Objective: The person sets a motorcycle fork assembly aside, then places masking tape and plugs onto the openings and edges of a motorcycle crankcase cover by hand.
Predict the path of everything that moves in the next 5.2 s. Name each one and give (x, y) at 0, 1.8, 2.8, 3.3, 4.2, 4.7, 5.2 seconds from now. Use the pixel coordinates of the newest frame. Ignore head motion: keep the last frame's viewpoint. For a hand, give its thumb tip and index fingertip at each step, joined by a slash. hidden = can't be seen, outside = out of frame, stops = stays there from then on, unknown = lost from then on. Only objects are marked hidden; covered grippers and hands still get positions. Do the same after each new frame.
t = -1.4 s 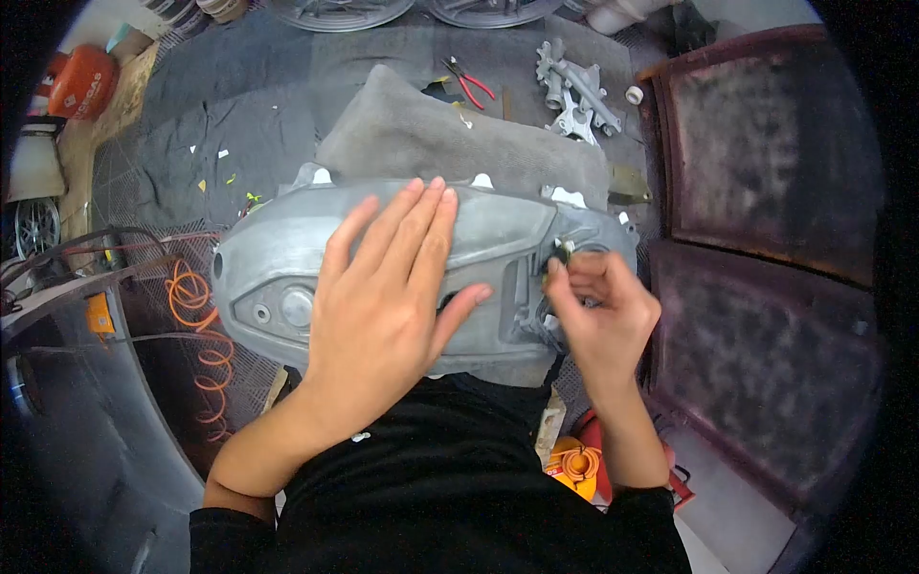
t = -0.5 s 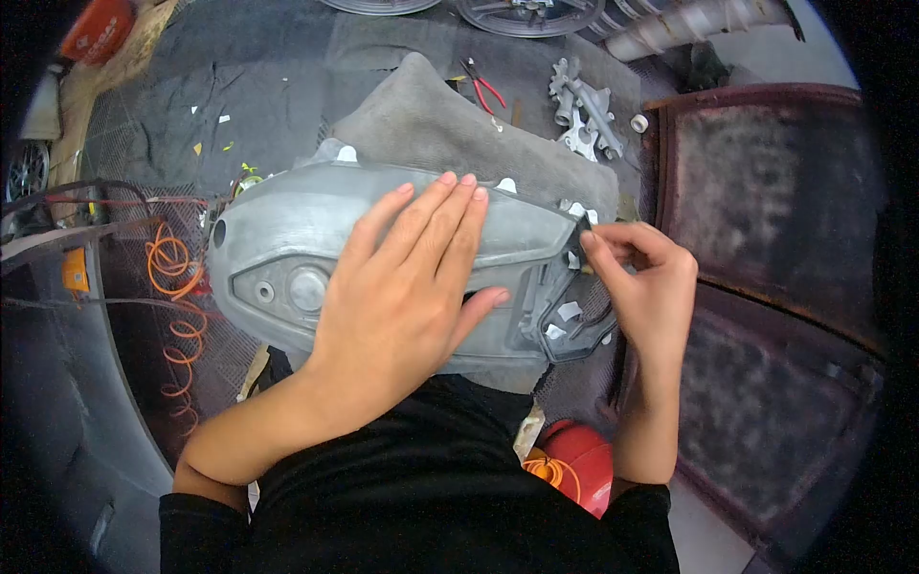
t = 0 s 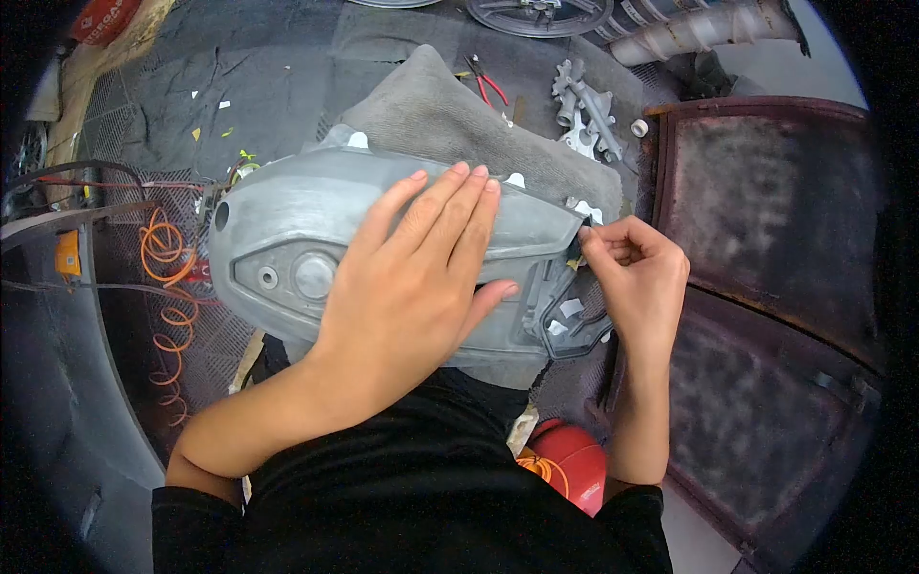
small dark folded sandpaper piece: (580, 238) (577, 266) (584, 240) (612, 261) (588, 269) (585, 258) (573, 254)
right hand: (587, 233)/(598, 240) (579, 273)/(588, 289) (591, 252)/(597, 241) (607, 271)/(622, 261) (590, 269)/(606, 278) (601, 269)/(602, 253) (596, 278)/(589, 253)

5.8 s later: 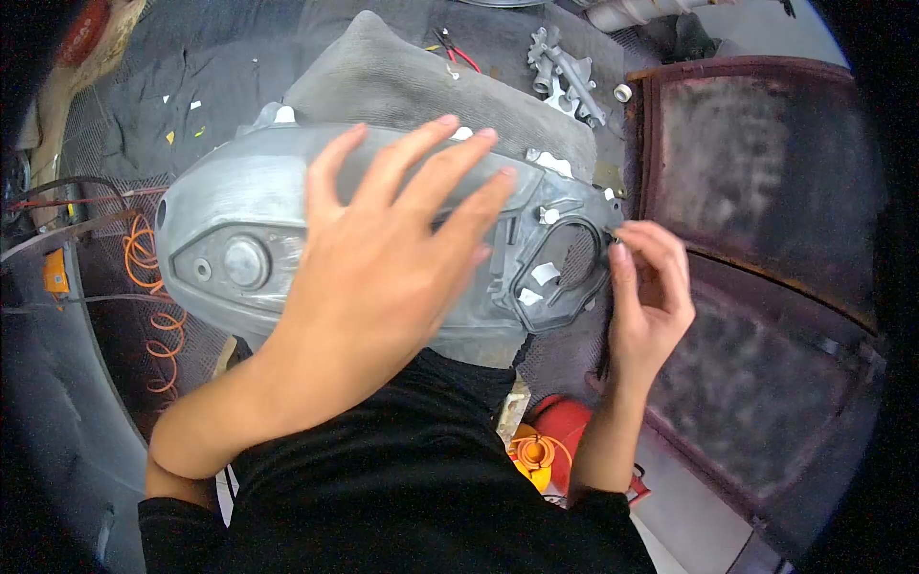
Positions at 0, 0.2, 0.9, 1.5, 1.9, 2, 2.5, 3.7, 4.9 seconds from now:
small dark folded sandpaper piece: (613, 238) (587, 268) (611, 290) (612, 300) (621, 309) (618, 316) (617, 314) (616, 323) (612, 315)
white masking tape square: (544, 273) (544, 273) (544, 273) (544, 273) (544, 273) (544, 273) (544, 273) (598, 272) (617, 211)
left hand: (469, 256)/(501, 175) (517, 229)/(543, 189) (566, 249)/(572, 239) (593, 224)/(636, 202) (557, 46)/(563, 15) outside outside (618, 271)/(624, 263) (638, 221)/(635, 199)
right hand: (615, 249)/(621, 236) (587, 281)/(597, 268) (610, 299)/(618, 289) (608, 309)/(625, 293) (613, 314)/(632, 292) (608, 320)/(623, 298) (600, 320)/(626, 296) (607, 326)/(618, 313) (603, 319)/(613, 306)

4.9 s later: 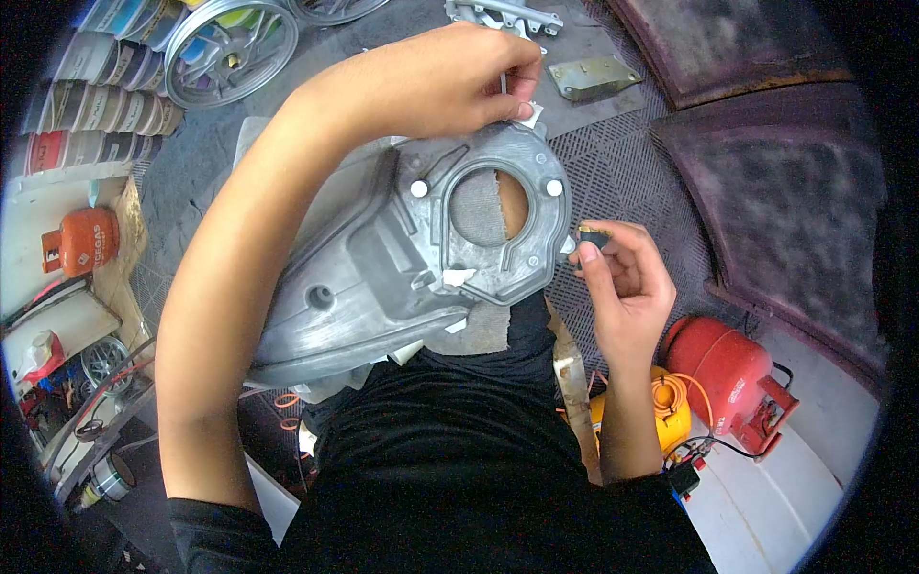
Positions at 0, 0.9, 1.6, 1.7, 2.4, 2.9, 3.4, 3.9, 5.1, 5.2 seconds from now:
small dark folded sandpaper piece: (592, 237) (592, 238) (593, 236) (592, 236) (591, 236) (591, 237) (591, 237) (606, 232) stops
left hand: (532, 112)/(511, 91) (526, 112)/(504, 97) (526, 113)/(502, 95) (527, 112)/(502, 96) (530, 111)/(503, 97) (530, 112)/(507, 97) (528, 113)/(508, 97) (542, 127)/(537, 94) (526, 120)/(538, 88) (516, 117)/(533, 87)
right hand: (582, 248)/(587, 225) (581, 249)/(588, 225) (582, 248)/(587, 225) (582, 247)/(586, 224) (581, 246)/(586, 223) (579, 245)/(584, 225) (580, 246)/(584, 225) (594, 242)/(600, 221) (601, 239)/(607, 216) (602, 241)/(607, 219)

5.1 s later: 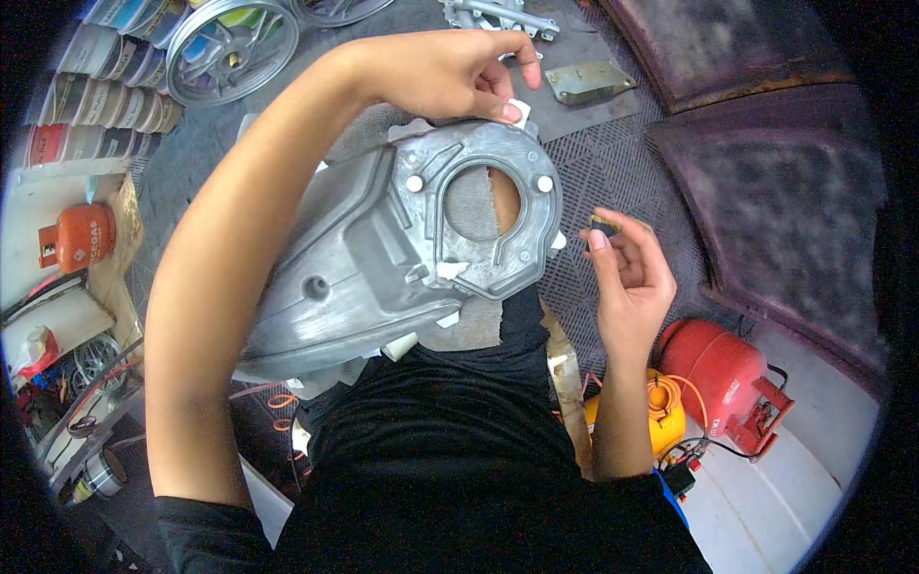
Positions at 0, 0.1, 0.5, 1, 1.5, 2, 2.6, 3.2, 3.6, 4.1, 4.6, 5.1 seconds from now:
small dark folded sandpaper piece: (603, 227) (605, 229) (605, 230) (620, 228) (565, 258) (516, 284) (447, 277) (464, 272) (440, 278) (435, 271) (412, 242) (429, 225)
left hand: (520, 119)/(532, 88) (510, 116)/(527, 88) (502, 117)/(525, 89) (497, 84)/(506, 62) (320, 290)/(310, 297) (444, 267)/(428, 263) (295, 228)/(271, 201) (292, 224)/(276, 199) (291, 223)/(271, 197) (294, 222)/(272, 196) (294, 223)/(263, 189) (294, 220)/(262, 190)
right hand: (593, 236)/(599, 213) (594, 238)/(600, 216) (594, 240)/(598, 218) (606, 239)/(618, 208) (548, 268)/(565, 238) (527, 295)/(512, 276) (476, 288)/(461, 276) (486, 275)/(465, 266) (477, 268)/(451, 264) (476, 268)/(449, 261) (434, 253)/(422, 238) (441, 243)/(431, 229)

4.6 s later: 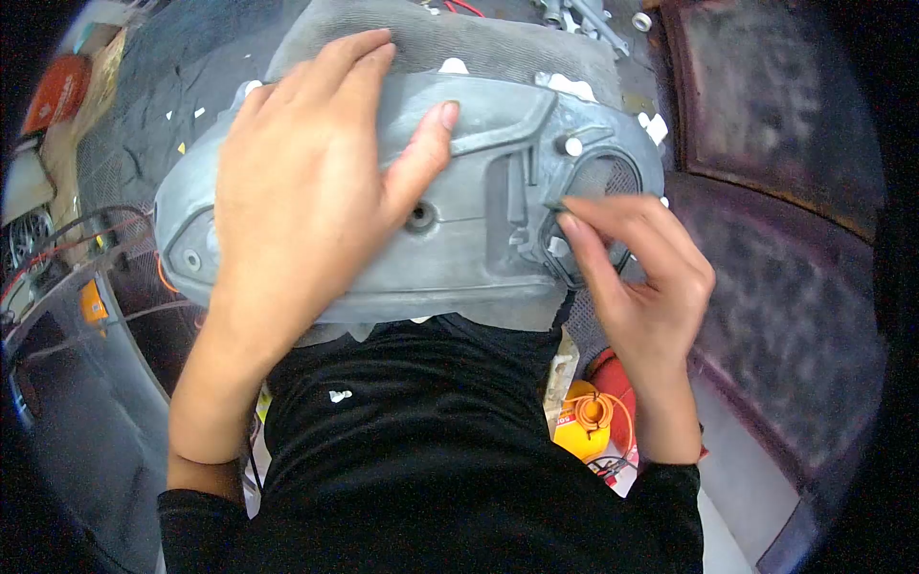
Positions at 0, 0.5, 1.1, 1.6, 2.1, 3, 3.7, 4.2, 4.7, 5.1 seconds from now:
small dark folded sandpaper piece: (556, 207) (575, 196) (558, 205) (569, 231) (527, 239) (564, 253) (563, 263) stops
right hand: (575, 229)/(577, 208) (576, 219)/(580, 202) (579, 220)/(587, 207) (582, 248)/(581, 224) (561, 266)/(557, 245) (591, 274)/(595, 257) (561, 274)/(579, 261) (559, 273)/(580, 275) (565, 274)/(585, 283) (563, 277)/(584, 287)

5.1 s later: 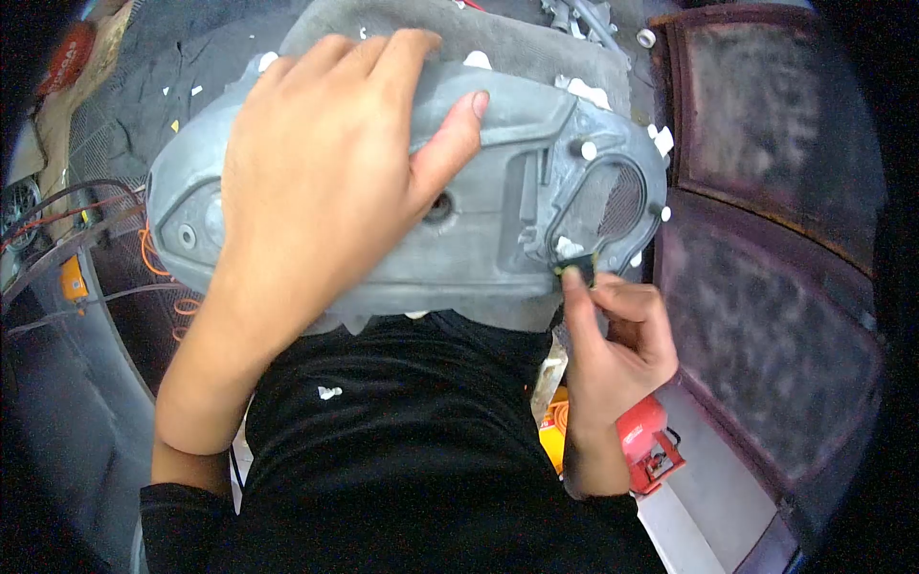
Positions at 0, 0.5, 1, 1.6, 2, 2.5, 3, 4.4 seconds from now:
grey crankcase cover: (424, 192) (421, 192) (447, 194) (467, 198) (469, 197) (461, 197) (450, 192) (450, 192)
small dark folded sandpaper piece: (576, 268) (578, 268) (623, 266) (627, 255) (631, 253) hidden hidden (669, 284)
left hand: (453, 109)/(429, 50) (450, 101)/(446, 43) (552, 250)/(569, 234) (560, 250)/(576, 240) (559, 251)/(582, 234) (556, 244)/(579, 231) (587, 314)/(617, 274) unknown
right hand: (570, 282)/(591, 294) (571, 285)/(590, 288) (615, 279)/(644, 262) (607, 289)/(612, 259) (606, 285)/(607, 250) (595, 273)/(601, 259) (600, 310)/(608, 284) (662, 291)/(677, 272)

